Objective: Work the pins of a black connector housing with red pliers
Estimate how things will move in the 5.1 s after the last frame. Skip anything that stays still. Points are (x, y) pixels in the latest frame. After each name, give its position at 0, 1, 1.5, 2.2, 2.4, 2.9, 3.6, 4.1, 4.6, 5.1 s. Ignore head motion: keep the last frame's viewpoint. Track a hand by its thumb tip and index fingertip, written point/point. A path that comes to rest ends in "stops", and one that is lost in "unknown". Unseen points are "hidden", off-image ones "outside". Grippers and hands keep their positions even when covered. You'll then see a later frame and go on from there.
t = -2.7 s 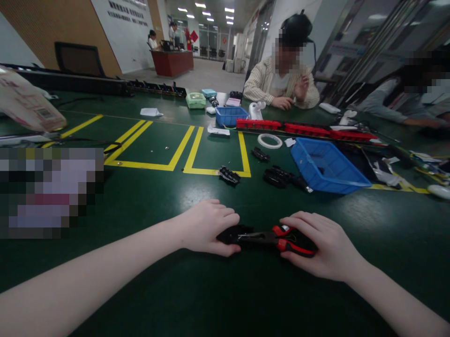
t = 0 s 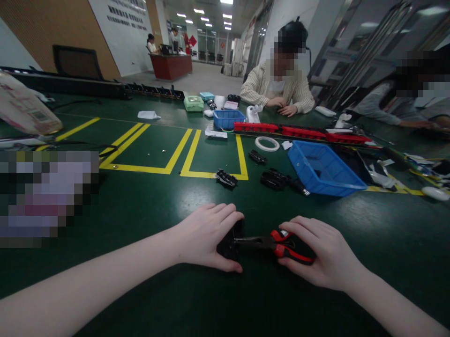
left hand: (240, 274)/(242, 221) (243, 267)/(234, 225) (240, 263)/(238, 224) (238, 261)/(239, 221) (238, 261)/(239, 222) (238, 260)/(240, 222) (244, 267)/(239, 224) (242, 266)/(238, 223) (241, 267)/(239, 224) (241, 270)/(238, 225)

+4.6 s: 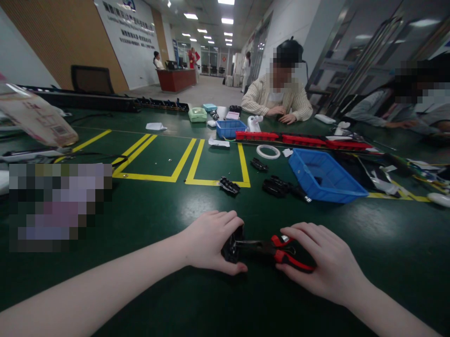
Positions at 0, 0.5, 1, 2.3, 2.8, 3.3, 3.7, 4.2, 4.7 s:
red-handled needle-nose pliers: (277, 249) (278, 249) (278, 250) (285, 242) (190, 243) (228, 246) (278, 223) (269, 238) (267, 235)
left hand: (245, 274)/(242, 231) (245, 277)/(242, 232) (246, 277)/(241, 232) (247, 269)/(244, 228) (247, 243)/(244, 237) (247, 259)/(242, 233) (255, 274)/(246, 228) (254, 284)/(247, 234) (256, 278)/(246, 233)
right hand: (281, 260)/(281, 232) (284, 261)/(280, 232) (283, 262)/(281, 238) (289, 251)/(284, 231) (197, 266)/(200, 240) (226, 266)/(223, 238) (282, 224)/(269, 215) (262, 242)/(263, 228) (260, 243)/(266, 231)

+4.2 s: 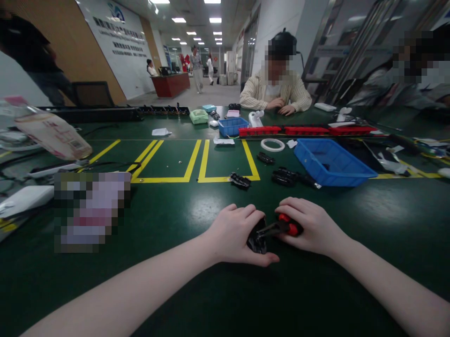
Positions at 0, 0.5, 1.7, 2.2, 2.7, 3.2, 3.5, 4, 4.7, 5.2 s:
black connector housing: (257, 238) (257, 236) (256, 231) (255, 229) (255, 227) (252, 225) stops
left hand: (277, 266)/(264, 222) (278, 260)/(262, 222) (278, 256)/(265, 215) (278, 257)/(263, 213) (276, 254)/(265, 205) (272, 246)/(259, 209) (271, 243)/(260, 203) (271, 245)/(258, 207) (271, 245)/(257, 211) (271, 245)/(255, 213)
right hand: (279, 229)/(278, 216) (277, 229)/(281, 219) (286, 215)/(284, 224) (277, 220)/(284, 227) (278, 217)/(286, 226) (276, 215)/(285, 224) (276, 214)/(285, 223) (276, 215)/(285, 223) (274, 216)/(283, 225) (274, 216)/(276, 218)

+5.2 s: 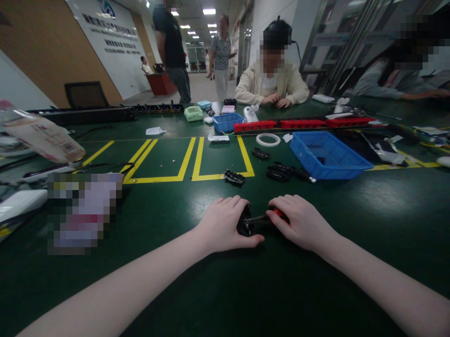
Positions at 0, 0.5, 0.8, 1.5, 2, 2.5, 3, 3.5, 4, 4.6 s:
red-handled needle-nose pliers: (273, 216) (275, 215) (275, 214) (275, 215) (277, 215) (276, 214) (278, 214) (282, 214) stops
left hand: (263, 241)/(249, 210) (263, 239)/(249, 200) (263, 239)/(249, 203) (262, 239)/(250, 202) (261, 240)/(255, 198) (259, 239)/(255, 200) (260, 236)/(253, 200) (260, 235)/(252, 199) (261, 240)/(253, 203) (262, 238)/(256, 201)
right hand: (267, 212)/(270, 214) (267, 212)/(276, 216) (268, 212)/(277, 214) (268, 211)/(278, 213) (279, 201)/(277, 210) (282, 199)/(276, 199) (282, 227)/(278, 200) (285, 225)/(287, 205) stops

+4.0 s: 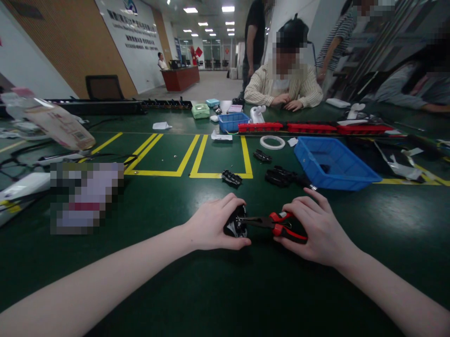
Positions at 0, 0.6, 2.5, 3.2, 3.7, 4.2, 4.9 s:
left hand: (249, 244)/(246, 206) (250, 242)/(249, 204) (244, 229)/(242, 197) (245, 236)/(244, 205) (245, 236)/(246, 207) (246, 239)/(246, 204) (246, 244)/(248, 208)

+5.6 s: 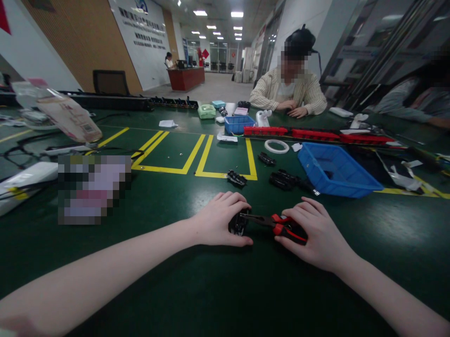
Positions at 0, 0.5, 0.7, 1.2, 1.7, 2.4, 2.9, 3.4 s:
red-handled needle-nose pliers: (276, 224) (278, 225) (280, 225) (284, 234) stops
black connector housing: (239, 223) (238, 221) (238, 223) (238, 230) stops
left hand: (252, 245)/(254, 210) (252, 238)/(255, 203) (251, 240)/(256, 202) (255, 253)/(254, 208) (256, 249)/(254, 208) (256, 251)/(255, 210) stops
right hand: (278, 235)/(281, 220) (279, 236)/(281, 219) (281, 236)/(282, 220) (284, 247)/(283, 223) stops

